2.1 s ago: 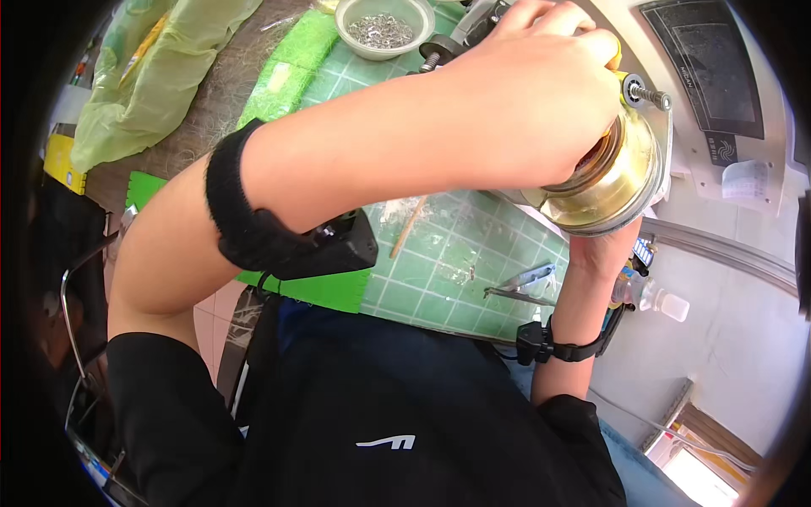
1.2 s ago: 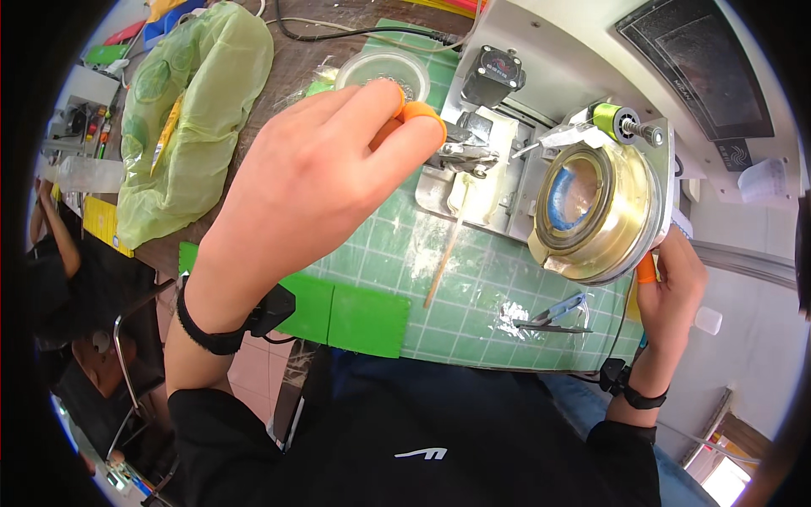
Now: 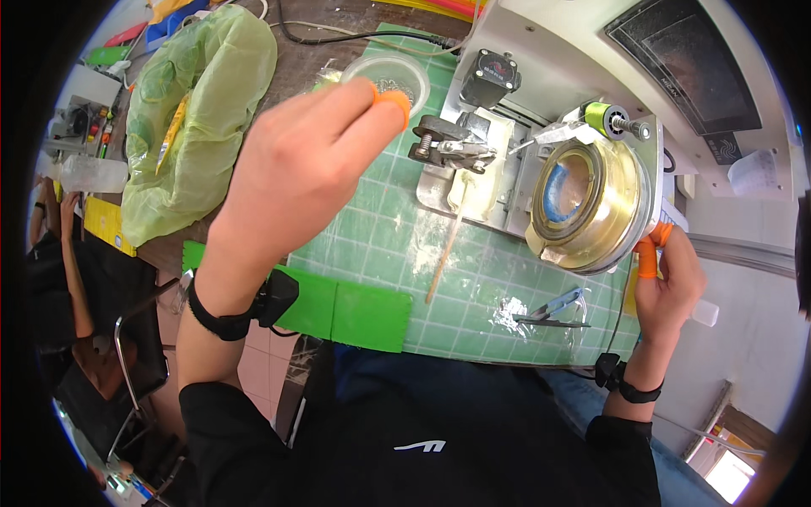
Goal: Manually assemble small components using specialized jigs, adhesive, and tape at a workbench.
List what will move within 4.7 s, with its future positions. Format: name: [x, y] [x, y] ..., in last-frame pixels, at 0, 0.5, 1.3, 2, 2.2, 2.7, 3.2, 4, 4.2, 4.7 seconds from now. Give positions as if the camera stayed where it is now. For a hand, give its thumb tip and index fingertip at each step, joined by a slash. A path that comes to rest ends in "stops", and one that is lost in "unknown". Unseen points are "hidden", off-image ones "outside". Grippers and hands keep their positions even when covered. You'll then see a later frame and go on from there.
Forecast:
left hand: [369, 133]/[396, 112] [374, 129]/[395, 114] [376, 151]/[394, 137] [359, 137]/[372, 114] [347, 128]/[360, 104] [361, 120]/[371, 100] [466, 224]/[508, 195] [382, 130]/[401, 115] [371, 130]/[388, 111] [376, 132]/[396, 115]
right hand: [639, 239]/[649, 229] [644, 237]/[651, 229] [640, 235]/[647, 231] [656, 265]/[664, 260] [672, 271]/[680, 269] [670, 271]/[677, 258] [677, 278]/[682, 260] [678, 266]/[676, 243] [676, 264]/[676, 240] [676, 257]/[677, 239]

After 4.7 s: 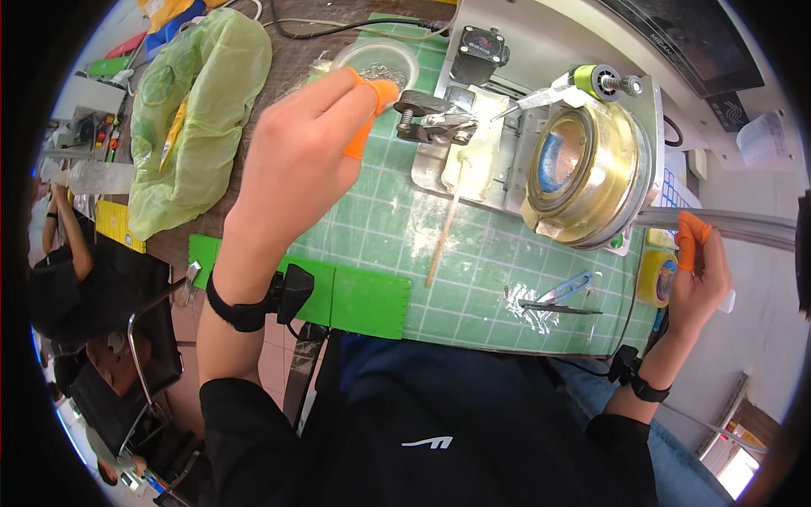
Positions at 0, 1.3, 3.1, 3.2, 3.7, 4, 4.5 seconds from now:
left hand: [364, 115]/[382, 96] [498, 230]/[539, 175] [357, 118]/[365, 102] [355, 115]/[362, 101] [386, 112]/[395, 90] [292, 182]/[302, 152] [415, 140]/[440, 86]
right hand: [689, 236]/[689, 217] [692, 254]/[695, 239] [680, 253]/[688, 251] [680, 254]/[687, 252] [656, 256]/[660, 244] [710, 296]/[716, 271] [490, 153]/[489, 127]

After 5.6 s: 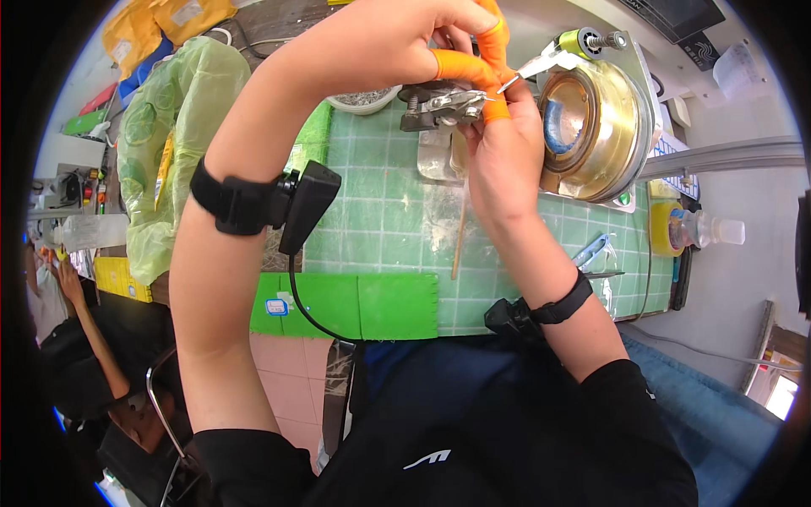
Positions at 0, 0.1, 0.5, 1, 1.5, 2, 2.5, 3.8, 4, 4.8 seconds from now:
wooden stick with white tip: [461, 224] [461, 224] [461, 224] [461, 224] [469, 199] [510, 188] [535, 201] [485, 223] stops
left hand: [500, 67]/[507, 64] [453, 73]/[467, 49] [439, 283]/[441, 264] [478, 69]/[487, 47] [500, 301]/[518, 286] [452, 268]/[458, 254] [455, 264]/[462, 252] [414, 80]/[419, 65] [418, 85]/[422, 74] [356, 88]/[364, 75]
right hand: [490, 77]/[482, 63] [490, 86]/[484, 79] [473, 126]/[473, 123] [484, 96]/[476, 98] [478, 274]/[463, 249] [512, 244]/[510, 209] [545, 278]/[542, 254] [665, 240]/[647, 229] [667, 244]/[646, 237] [658, 272]/[644, 262]

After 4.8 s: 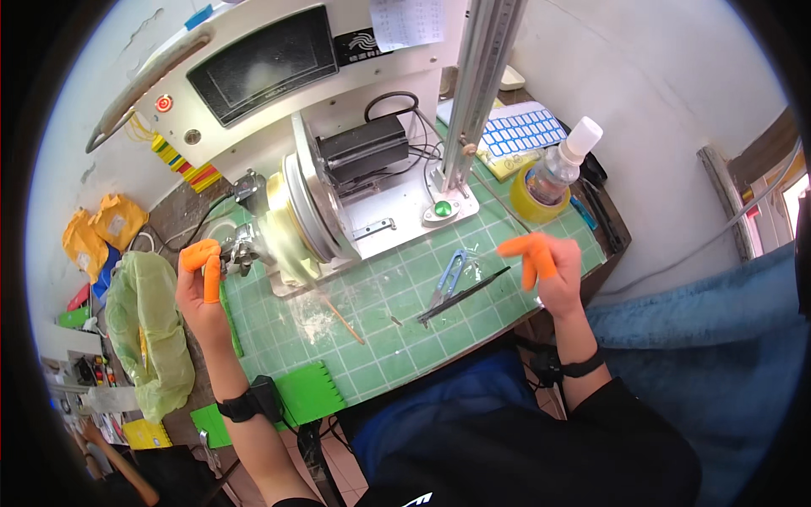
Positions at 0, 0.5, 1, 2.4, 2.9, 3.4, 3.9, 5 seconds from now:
black tweezers: [464, 294] [464, 294] [464, 294] [464, 294] [464, 294] [464, 294] [457, 308] [448, 306]
left hand: [213, 260]/[213, 249] [208, 258]/[208, 245] [206, 277]/[204, 264] [233, 240]/[230, 236] [233, 242]/[233, 236] [230, 241]/[230, 235] [232, 260]/[229, 249] [225, 252]/[225, 241]
right hand: [530, 241]/[510, 243] outside outside outside [560, 458]/[549, 458] [534, 391]/[525, 386] [497, 289]/[489, 280] [488, 283]/[471, 266]

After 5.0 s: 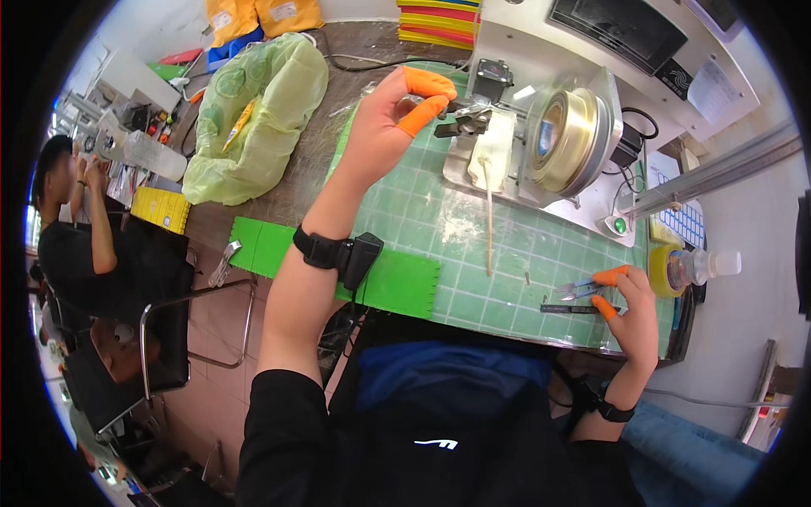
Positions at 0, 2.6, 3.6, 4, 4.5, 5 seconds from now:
blue thread snips: [583, 289] [509, 154] [517, 202] [551, 305] [585, 265] [586, 291]
left hand: [441, 103]/[448, 96] [483, 120]/[481, 114] [475, 113]/[473, 105] [375, 94]/[380, 88] [343, 129]/[360, 114] [336, 132]/[350, 111]
right hand: [599, 304]/[601, 282] [536, 146]/[497, 141] [551, 190]/[505, 228] [571, 297]/[558, 302] [582, 278]/[584, 257] [583, 309]/[584, 278]

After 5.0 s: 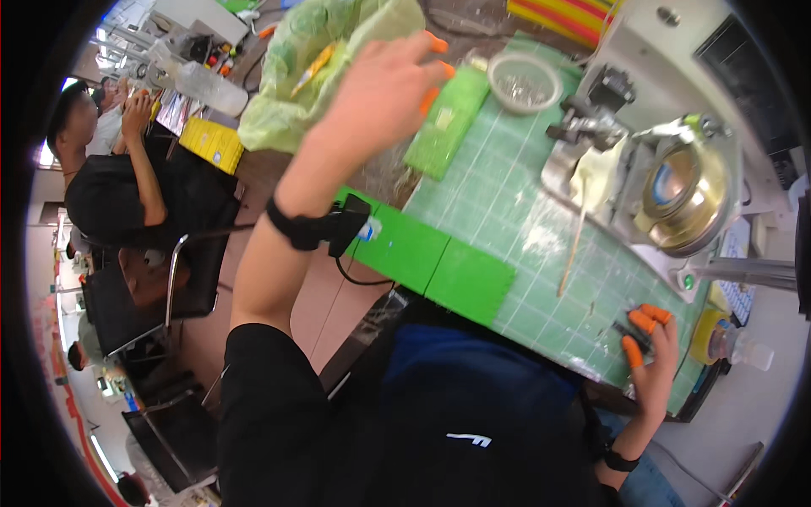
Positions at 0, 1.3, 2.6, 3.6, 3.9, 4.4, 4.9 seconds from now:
white glue bottle with needle tip: [755, 355] [755, 355] [755, 355] [758, 219] [751, 212] [756, 219] [778, 385]
left hand: [423, 99]/[441, 78] [553, 165]/[578, 152] [568, 155]/[576, 146] [601, 179]/[613, 162] [602, 178]/[613, 162] [607, 181]/[620, 164] [567, 158]/[576, 150]
right hand: [624, 348]/[635, 318] [601, 151]/[600, 152] [627, 308]/[609, 304] [795, 206]/[770, 159] [783, 202]/[763, 159] [783, 231]/[762, 178] unknown

